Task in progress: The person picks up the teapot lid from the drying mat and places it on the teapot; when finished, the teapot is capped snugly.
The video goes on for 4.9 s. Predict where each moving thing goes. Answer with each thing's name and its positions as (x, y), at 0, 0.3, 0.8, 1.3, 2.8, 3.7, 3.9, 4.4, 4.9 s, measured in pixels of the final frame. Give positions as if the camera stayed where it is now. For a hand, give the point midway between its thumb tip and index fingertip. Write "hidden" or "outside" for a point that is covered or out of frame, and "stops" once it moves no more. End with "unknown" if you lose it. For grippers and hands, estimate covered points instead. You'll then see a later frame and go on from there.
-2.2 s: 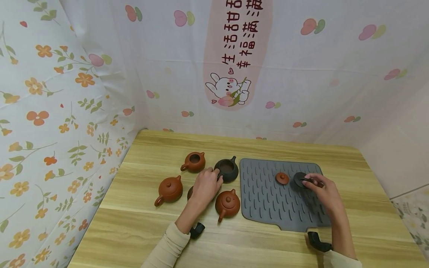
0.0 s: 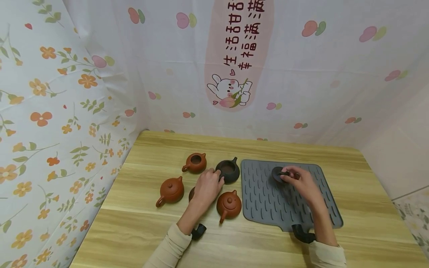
black teapot lid: (279, 174) (275, 174) (266, 173) (258, 172) (235, 170) (229, 169) stops
right hand: (284, 175) (280, 175) (271, 174) (262, 173) (239, 170) (234, 168) stops

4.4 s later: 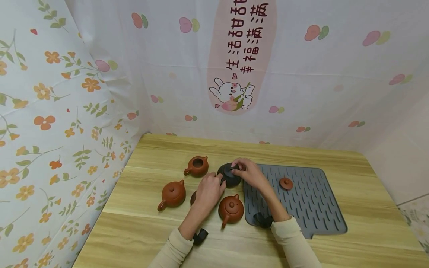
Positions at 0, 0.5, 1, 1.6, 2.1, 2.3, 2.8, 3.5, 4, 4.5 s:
red clay teapot lid: (286, 183) (286, 183) (286, 183) (286, 183) (286, 183) (286, 183) (286, 183) (285, 183) (278, 179) (262, 175)
left hand: (225, 182) (225, 181) (225, 181) (202, 163) (192, 170) stops
right hand: (234, 170) (234, 170) (234, 171) (268, 171) (292, 183) (292, 184) (290, 184) (288, 184) (280, 180) (264, 176)

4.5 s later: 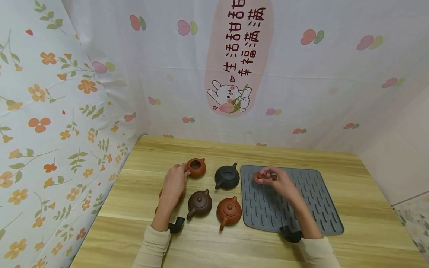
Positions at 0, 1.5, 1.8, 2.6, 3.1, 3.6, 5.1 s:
red clay teapot lid: (259, 177) (227, 172) (220, 170) (212, 167) (210, 166) (203, 164) (195, 164)
right hand: (262, 178) (230, 172) (223, 172) (214, 169) (211, 167) (204, 165) (196, 164)

